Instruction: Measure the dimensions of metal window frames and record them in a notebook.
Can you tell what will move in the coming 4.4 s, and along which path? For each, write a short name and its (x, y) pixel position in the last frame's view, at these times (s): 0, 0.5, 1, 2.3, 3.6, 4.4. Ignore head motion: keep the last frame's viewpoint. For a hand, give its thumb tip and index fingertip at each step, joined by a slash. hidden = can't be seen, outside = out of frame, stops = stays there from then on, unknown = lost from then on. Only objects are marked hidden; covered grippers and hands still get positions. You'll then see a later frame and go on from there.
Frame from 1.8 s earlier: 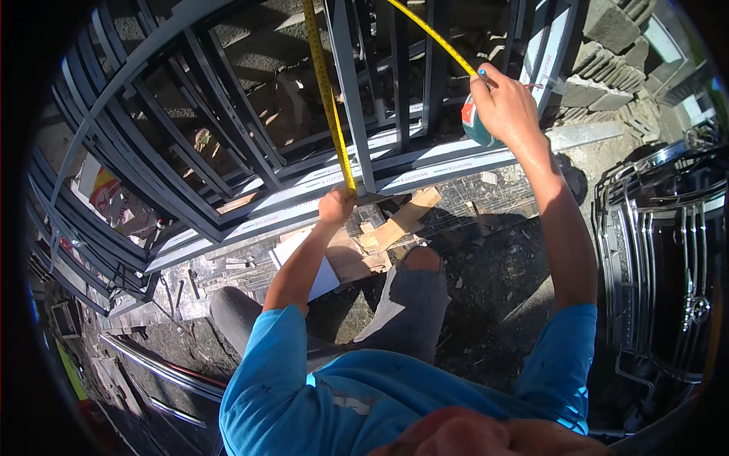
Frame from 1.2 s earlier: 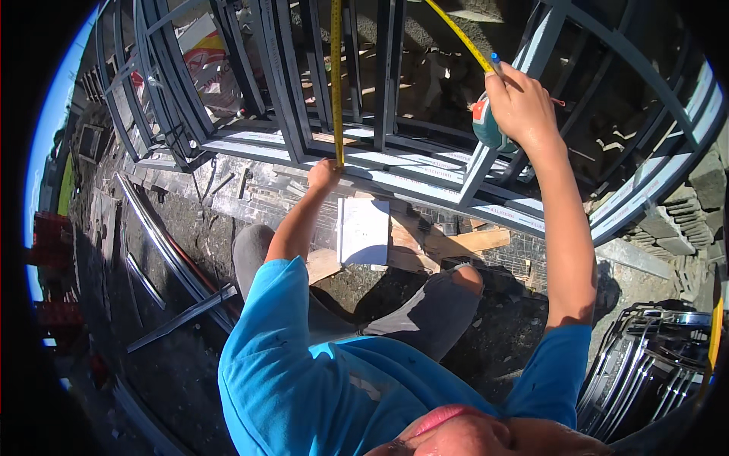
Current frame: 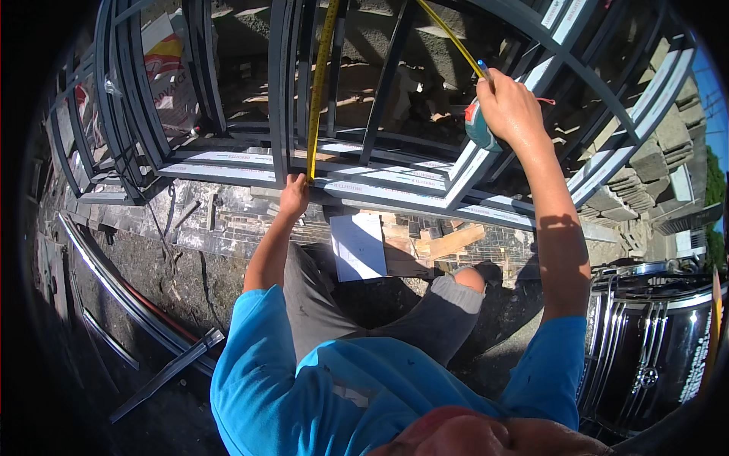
teal tape measure with yellow blade: (480, 124) (510, 319) (460, 283) hidden (455, 316) (535, 310)
blue and white ballpoint pen: (484, 71) (527, 292) (478, 272) (460, 315) (469, 296) (579, 282)
white lined notebook: (359, 246) (359, 246) (354, 245) (372, 232) (347, 242) (347, 242)
left hand: (305, 185)/(303, 181) (340, 194)/(330, 194) (352, 259)/(333, 256) (358, 241)/(358, 234) (452, 321)/(452, 296) (149, 123)/(143, 106)
right hand: (484, 83)/(489, 87) (508, 299)/(502, 294) (461, 270)/(475, 274) (460, 301)/(467, 296) (456, 308)/(441, 291) (564, 277)/(568, 279)

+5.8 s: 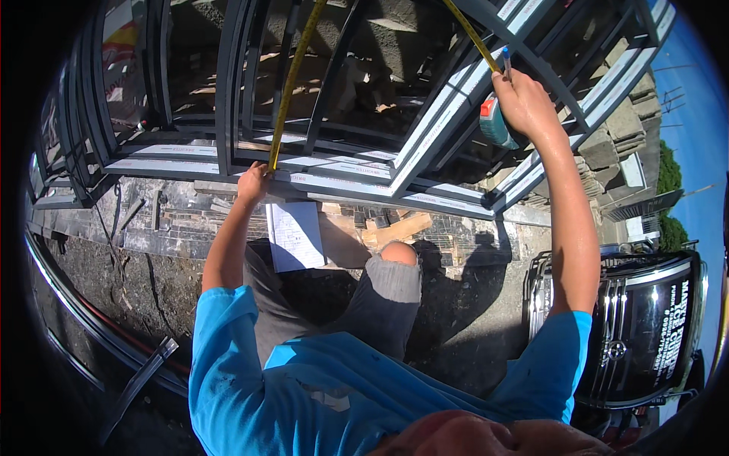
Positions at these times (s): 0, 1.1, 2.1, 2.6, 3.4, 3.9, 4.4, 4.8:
teal tape measure with yellow blade: (497, 121) (462, 332) hidden hidden hidden hidden hidden hidden
blue and white ballpoint pen: (507, 63) (483, 313) (461, 314) (417, 311) stops
white lined notebook: (295, 235) (295, 235) (369, 253) (378, 265) stops
left hand: (270, 175)/(269, 170) (311, 194)/(299, 187) (364, 256)/(364, 248) (372, 276)/(378, 265) stops
right hand: (500, 74)/(505, 86) (465, 312)/(462, 308) (453, 293)/(450, 286) (392, 287)/(404, 298) stops

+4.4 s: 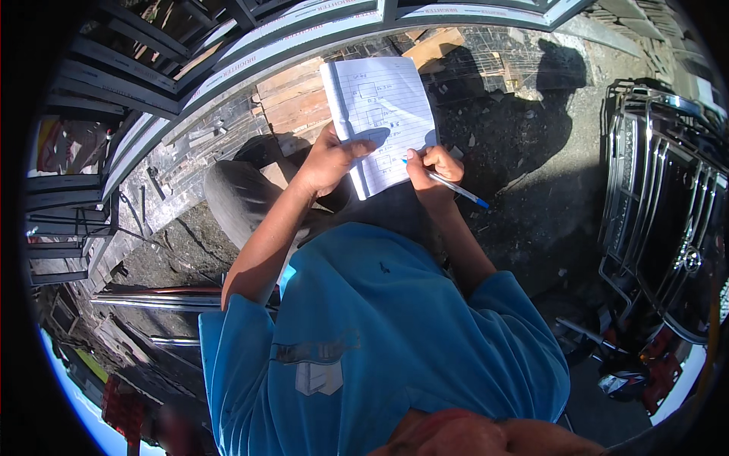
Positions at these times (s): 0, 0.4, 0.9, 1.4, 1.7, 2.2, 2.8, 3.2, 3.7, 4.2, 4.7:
teal tape measure with yellow blade: hidden hidden hidden hidden hidden hidden hidden (466, 144) (302, 196) (296, 145) (347, 118)
blue and white ballpoint pen: (449, 185) (446, 183) (445, 183) (447, 183) (446, 183) (464, 164) (490, 138) (509, 117) (350, 98) (296, 90) (391, 50)
white lined notebook: (379, 123) (379, 123) (378, 123) (379, 124) (380, 123) (309, 102) (295, 109) (286, 121) stops
left hand: (367, 147)/(371, 125) (368, 147)/(372, 125) (367, 147)/(371, 125) (367, 149)/(372, 126) (368, 147)/(372, 125) (294, 130)/(296, 111) (248, 123)/(259, 143) (418, 142)/(402, 135) (129, 183)/(130, 180) (159, 153)/(169, 155) (144, 148)/(149, 151)
right hand: (411, 153)/(428, 169) (408, 153)/(425, 168) (407, 153)/(424, 167) (409, 152)/(426, 168) (410, 152)/(426, 167) (457, 159)/(456, 153) (440, 165)/(451, 159) (494, 139)/(461, 100) (330, 146)/(336, 135) (280, 121)/(298, 124) (366, 72)/(382, 72)

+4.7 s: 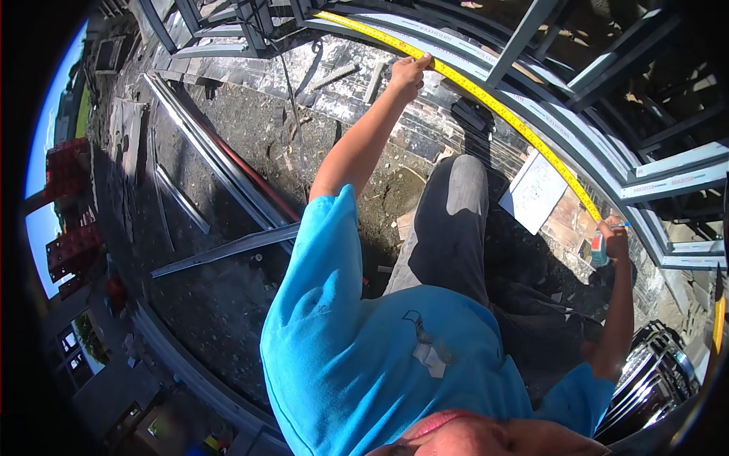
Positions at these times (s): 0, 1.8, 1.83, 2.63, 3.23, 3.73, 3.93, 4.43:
teal tape measure with yellow blade: (599, 249) (531, 245) (531, 245) (520, 244) (578, 242) (666, 180) (663, 184) (656, 184)
blue and white ballpoint pen: (621, 225) (555, 242) (555, 241) (540, 243) (608, 243) (693, 178) (688, 178) (683, 177)
left hand: (430, 53)/(430, 61) (434, 38)/(428, 45) (433, 38)/(427, 45) (431, 39)/(427, 46) outside unknown
right hand: (599, 219)/(603, 227) (546, 225)/(546, 234) (546, 224)/(546, 234) (528, 233)/(528, 235) (600, 218)/(595, 218) (679, 148)/(669, 153) (675, 149)/(666, 149) (670, 151)/(662, 152)

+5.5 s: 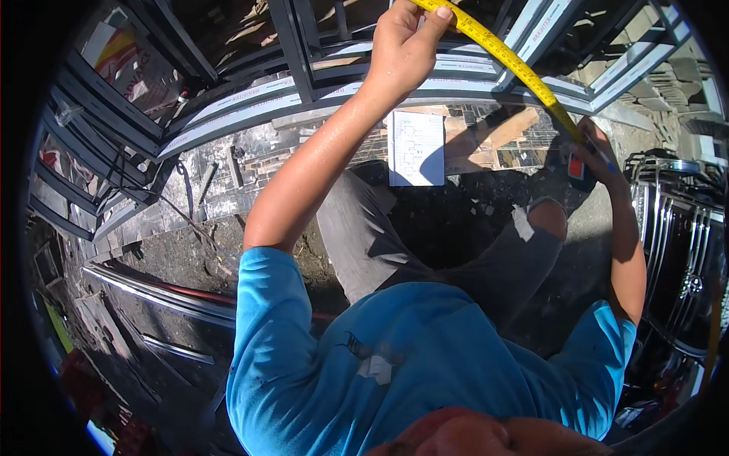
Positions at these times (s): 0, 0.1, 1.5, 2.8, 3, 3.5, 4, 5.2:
blue and white ballpoint pen: (600, 155) (598, 165) (557, 247) (549, 252) (548, 249) (552, 248) (553, 258) (545, 259)
white lined notebook: (416, 148) (416, 148) (511, 187) stops
left hand: (447, 13)/(451, 7) (497, 68)/(495, 68) (507, 205)/(511, 192) stops
right hand: (573, 149)/(579, 136) (569, 155)/(575, 141) (549, 225)/(552, 221) (532, 232)/(536, 232) (533, 229)/(537, 229) (536, 227)/(541, 228) (534, 233)/(541, 231) (528, 235)/(535, 234)

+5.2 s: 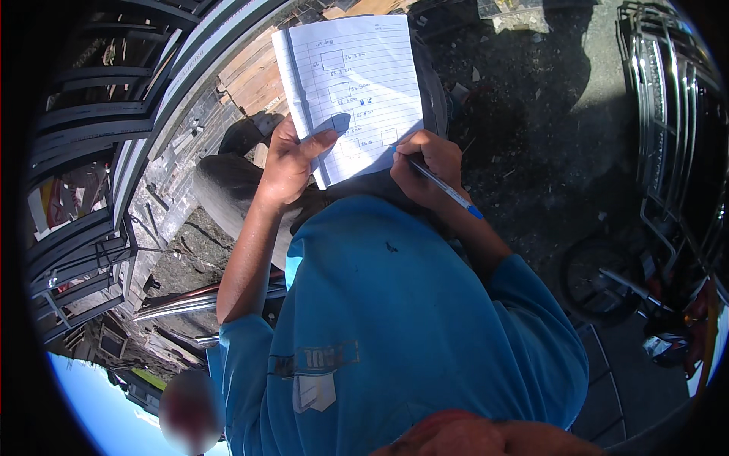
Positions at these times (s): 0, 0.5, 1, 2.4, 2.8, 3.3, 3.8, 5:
teal tape measure with yellow blade: hidden hidden hidden hidden hidden (435, 102) (247, 204) (168, 64)
blue and white ballpoint pen: (442, 186) (444, 184) (452, 187) (501, 120) (500, 103) (495, 62) (280, 73) (181, 45)
white lined notebook: (350, 98) (350, 98) (350, 99) (290, 79) (268, 99) (256, 109) stops
left hand: (332, 136)/(332, 109) (332, 137)/(332, 109) (332, 136)/(333, 111) (276, 125)/(276, 98) (255, 122)/(252, 130) (356, 100)/(346, 100) (112, 209)/(123, 207) (103, 158)/(111, 148)
right hand: (400, 154)/(405, 151) (402, 154)/(409, 152) (409, 154)/(414, 156) (469, 91)/(465, 91) (431, 98)/(434, 93) (468, 90)/(431, 54) (282, 125)/(309, 116) (166, 51)/(175, 30)

